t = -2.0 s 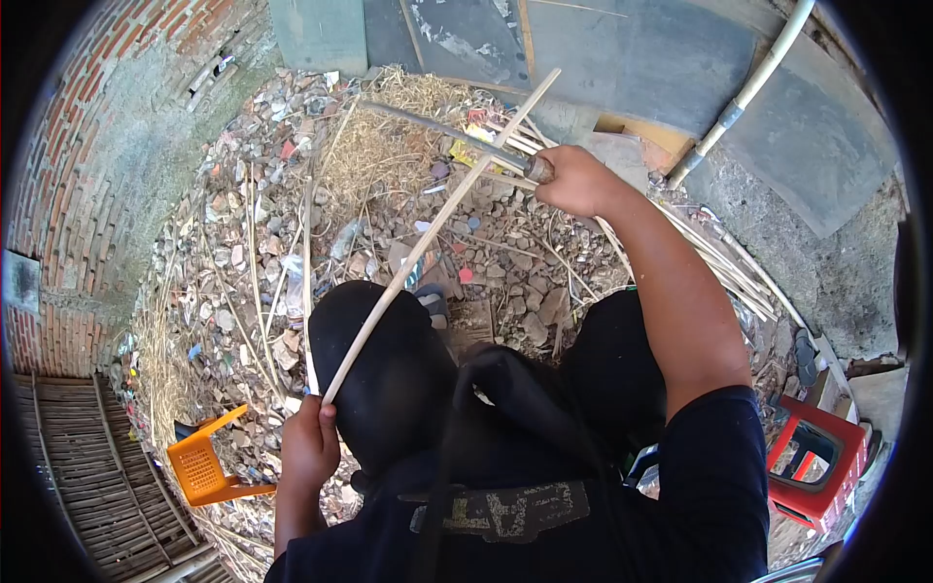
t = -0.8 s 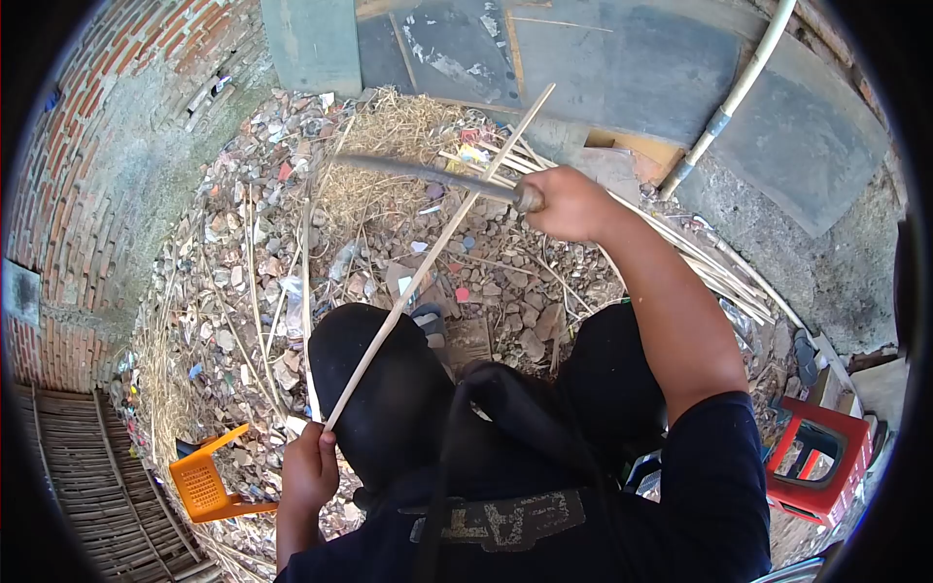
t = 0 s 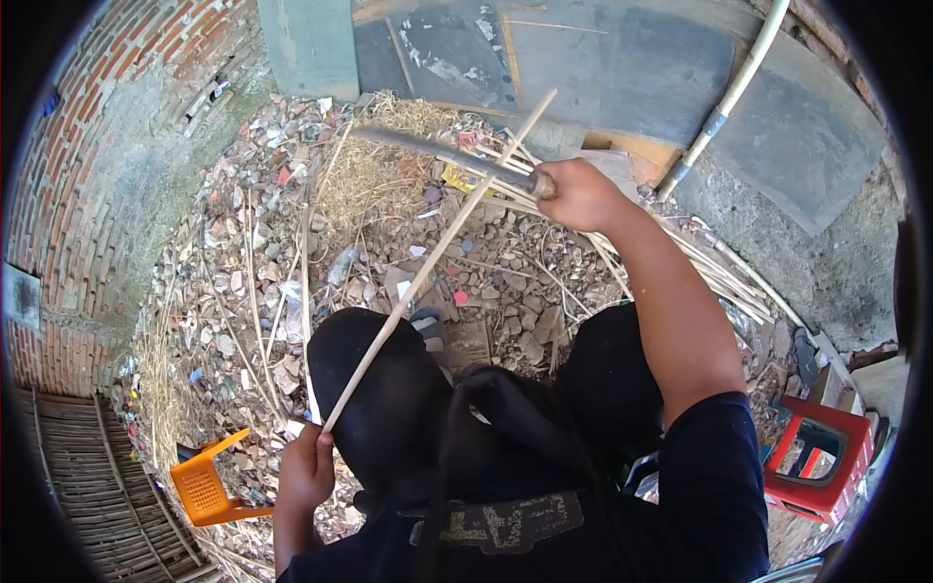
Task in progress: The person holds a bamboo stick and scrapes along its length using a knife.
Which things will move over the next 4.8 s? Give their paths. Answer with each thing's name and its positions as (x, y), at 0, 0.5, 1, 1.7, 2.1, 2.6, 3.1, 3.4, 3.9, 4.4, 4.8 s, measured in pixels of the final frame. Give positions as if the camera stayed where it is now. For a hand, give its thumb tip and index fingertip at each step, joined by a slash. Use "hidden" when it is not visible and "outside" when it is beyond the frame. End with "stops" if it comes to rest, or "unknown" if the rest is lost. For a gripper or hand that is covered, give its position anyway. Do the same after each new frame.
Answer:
long knife with wooden handle: (459, 157) (450, 189) (531, 127) (472, 174) (486, 157) (546, 106) (576, 111) (533, 84) (443, 182) (419, 232) (420, 220)
left hand: (328, 431)/(327, 443) (329, 427)/(328, 440) (329, 427)/(327, 439) (316, 444)/(314, 462) (310, 445)/(309, 459) (308, 447)/(307, 459) (310, 446)/(309, 458) (319, 443)/(319, 456) (340, 425)/(333, 440) stops
right hand: (547, 205)/(538, 190) (553, 203)/(541, 188) (571, 186)/(562, 169) (572, 197)/(560, 180) (576, 190)/(575, 181) (596, 173)/(597, 161) (604, 167)/(605, 154) (576, 163)/(573, 146) (537, 215)/(532, 207) (521, 240)/(513, 230) (522, 236)/(513, 225)

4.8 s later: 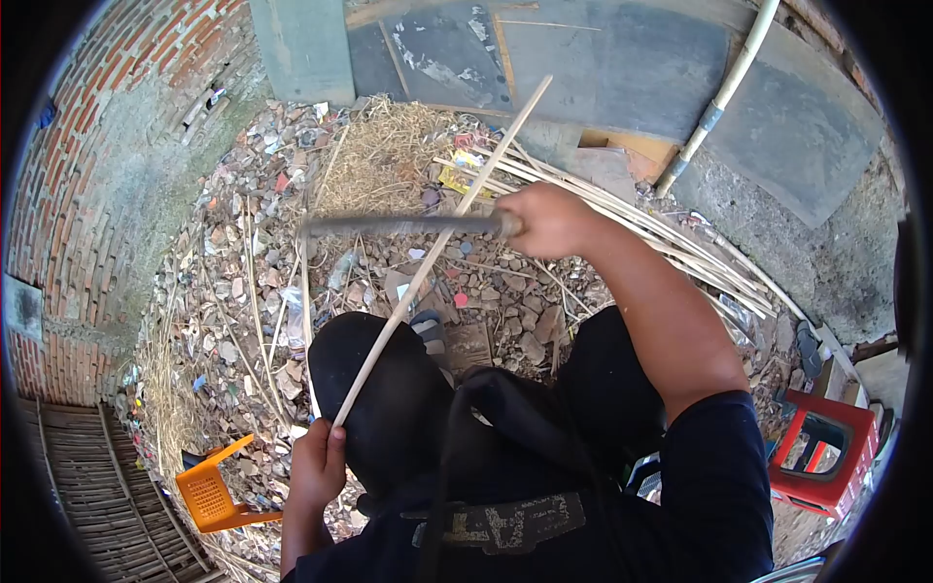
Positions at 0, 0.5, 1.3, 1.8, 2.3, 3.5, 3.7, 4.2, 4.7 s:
long knife with wooden handle: (415, 224) (419, 236) (403, 257) (464, 170) (439, 188) (473, 153) (434, 204) (512, 140) (554, 91)
thin bamboo stick: (427, 262) (415, 260) (411, 273) (409, 273) (408, 276) (424, 289) (427, 287) (427, 284) (276, 250)
left hand: (340, 427)/(336, 444) (337, 425)/(332, 441) (334, 428)/(333, 447) (333, 428)/(331, 442) (331, 430)/(328, 445) (336, 426)/(326, 433) (336, 428)/(327, 434) (333, 428)/(326, 435) (255, 410)/(239, 402)
right hand: (518, 237)/(509, 226) (528, 238)/(517, 231) (515, 259)/(498, 248) (530, 216)/(520, 203) (528, 230)/(523, 220) (551, 202)/(548, 193) (542, 221)/(532, 207) (566, 187)/(559, 173) (575, 172)/(582, 163)

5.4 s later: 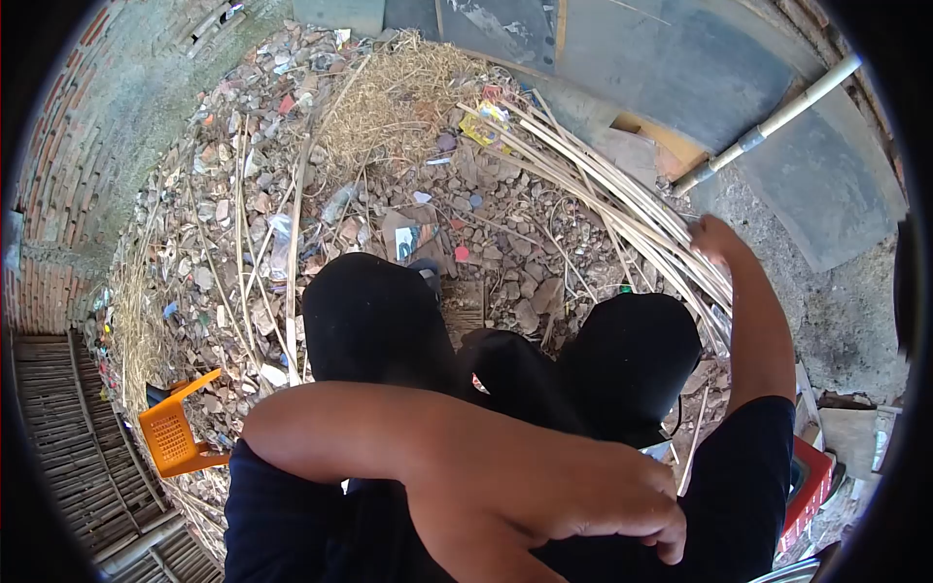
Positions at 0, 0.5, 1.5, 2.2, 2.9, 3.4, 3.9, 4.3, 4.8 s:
long knife with wooden handle: hidden hidden (678, 282) hidden hidden (726, 260) (702, 132) (679, 102) (469, 109)
thin bamboo stick: hidden hidden hidden hidden hidden (580, 190) (468, 201) (431, 221) (432, 191)
bundle of bamboo strips: (612, 211) (612, 211) (590, 245) (589, 236) (605, 245) stops
left hand: outside/(665, 571) outside/(671, 542) (470, 116)/(562, 184) (404, 92)/(486, 130) (405, 95)/(488, 140) (528, 199)/(513, 150) (371, 234)/(354, 207) (306, 345)/(296, 360) (319, 375)/(318, 394)
right hand: (691, 233)/(699, 235) (690, 290)/(704, 287) (684, 325)/(692, 323) (654, 336)/(661, 334) (665, 343)/(673, 338) (735, 311)/(744, 297) (754, 232)/(761, 205) (692, 160)/(704, 133) (562, 161)/(561, 139)

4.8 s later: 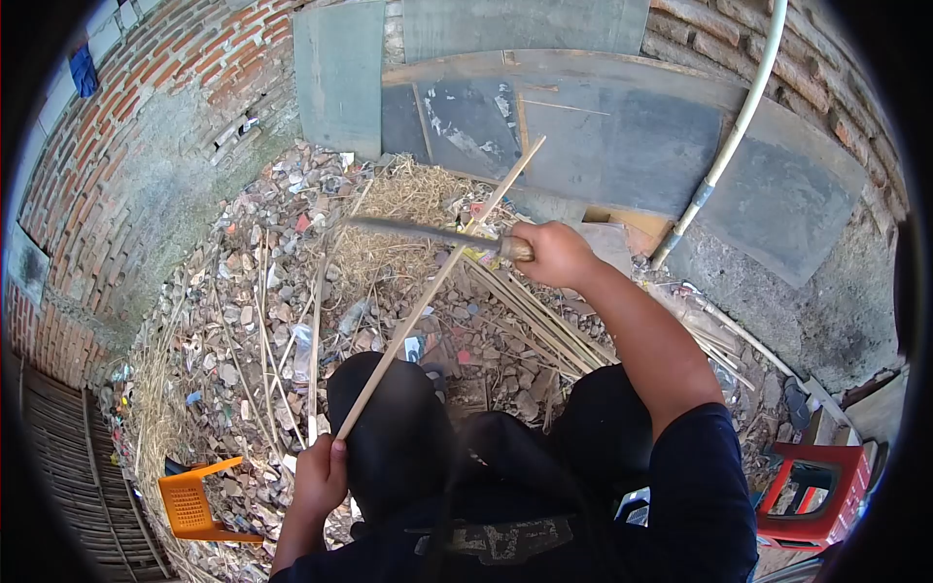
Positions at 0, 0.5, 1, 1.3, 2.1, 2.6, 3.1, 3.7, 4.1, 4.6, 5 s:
long knife with wooden handle: (445, 236) (456, 234) (470, 235) (461, 221) (453, 233) (459, 234) (432, 276) (457, 230) (457, 223) (462, 219) (435, 283)
left hand: (341, 439)/(339, 458) (342, 439)/(335, 456) (346, 446)/(340, 465) (342, 445)/(340, 464) (348, 454)/(347, 479) (350, 453)/(343, 470) stops
right hand: (519, 266)/(517, 248) (532, 267)/(532, 252) (547, 265)/(546, 251) (529, 267)/(525, 254) (520, 274)/(517, 262) (530, 274)/(528, 264) (522, 284)/(518, 273) (529, 264)/(528, 253) (525, 260)/(523, 248) (534, 260)/(534, 247) (524, 270)/(519, 258)

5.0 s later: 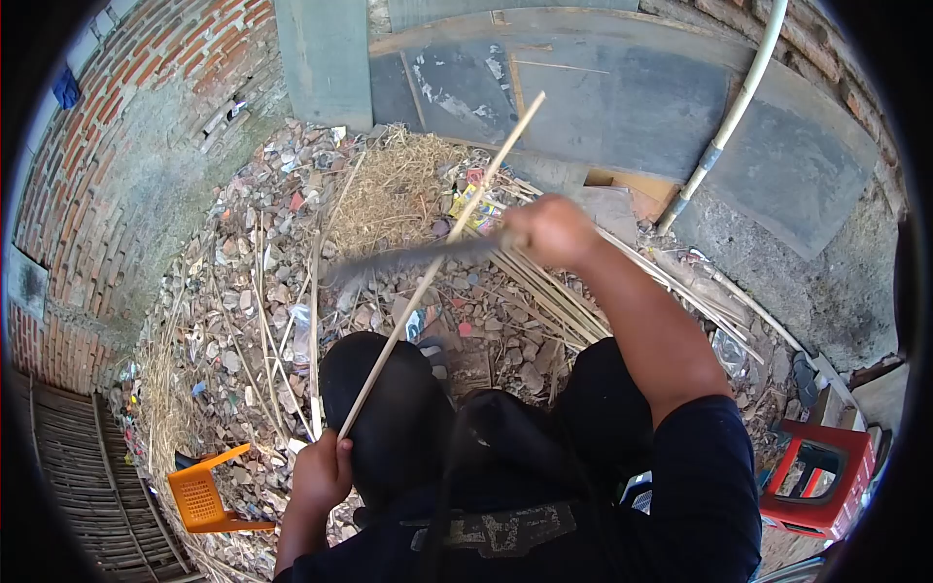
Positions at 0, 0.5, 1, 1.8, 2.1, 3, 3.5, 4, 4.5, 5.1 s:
long knife with wooden handle: (426, 255) (439, 224) (476, 173) (443, 230) (484, 159) (485, 162) (485, 153) (499, 146) (487, 170) (471, 208)
thin bamboo stick: (429, 275) (431, 282) (423, 281) (436, 281) (430, 281) (435, 289) (432, 279) (437, 276) (440, 286) (433, 305)
left hand: (347, 439)/(336, 451) (342, 451)/(334, 463) (344, 451)/(334, 461) (347, 452)/(336, 460) (345, 452)/(335, 457) (345, 454)/(332, 453) (347, 451)/(334, 456) (347, 450)/(334, 456) (343, 452)/(333, 457) (321, 472)/(316, 477)
right hand: (522, 238)/(516, 224) (534, 227)/(528, 218) (550, 217)/(547, 203) (545, 231)/(538, 215) (554, 217)/(553, 202) (559, 213)/(555, 197) (556, 216)/(552, 202) (565, 204)/(564, 190) (565, 209)/(564, 196) (559, 217)/(554, 198)

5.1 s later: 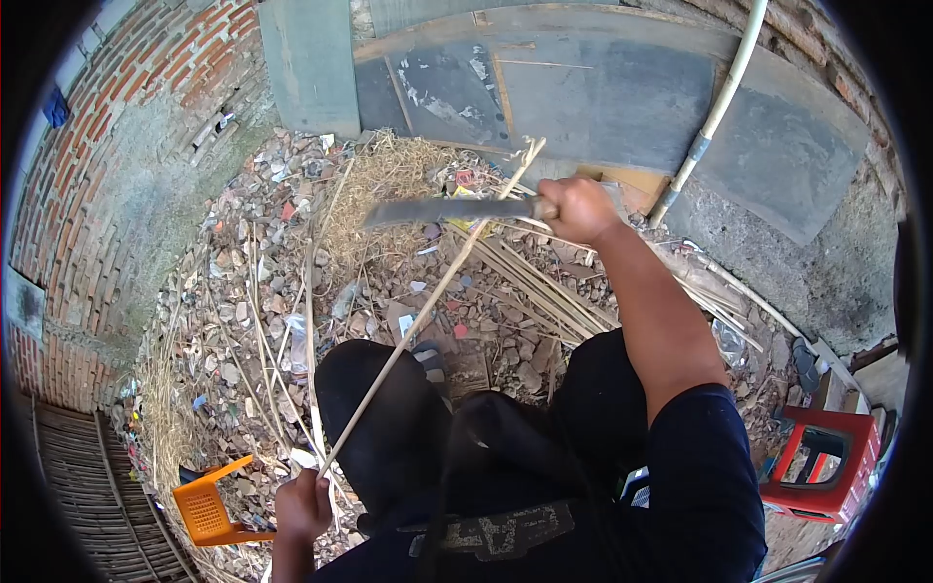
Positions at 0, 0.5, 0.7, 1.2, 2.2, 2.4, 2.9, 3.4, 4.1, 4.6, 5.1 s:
long knife with wooden handle: (459, 210) (504, 150) (509, 153) (504, 151) (415, 214) (408, 260) (450, 198) (457, 200) (440, 186) (413, 248) (427, 224)
thin bamboo stick: (426, 309) (420, 306) (425, 301) (426, 295) (396, 269) (424, 285) (424, 293) (425, 288) (406, 281) (409, 282) (421, 297)
left hand: (322, 481)/(317, 485) (320, 482)/(315, 486) (322, 483)/(317, 487) (320, 479)/(317, 484) (331, 459)/(331, 469) (344, 456)/(341, 468) (344, 456)/(342, 467) (346, 454)/(345, 468) (344, 451)/(338, 469) (349, 454)/(342, 465) (353, 453)/(339, 466)
right hand: (548, 215)/(542, 196) (568, 200)/(563, 186) (574, 197)/(569, 182) (578, 196)/(572, 177) (511, 233)/(509, 218) (501, 248)/(497, 239) (513, 232)/(510, 219) (520, 236)/(516, 221) (517, 232)/(515, 215) (510, 252)/(503, 238) (518, 250)/(514, 234)

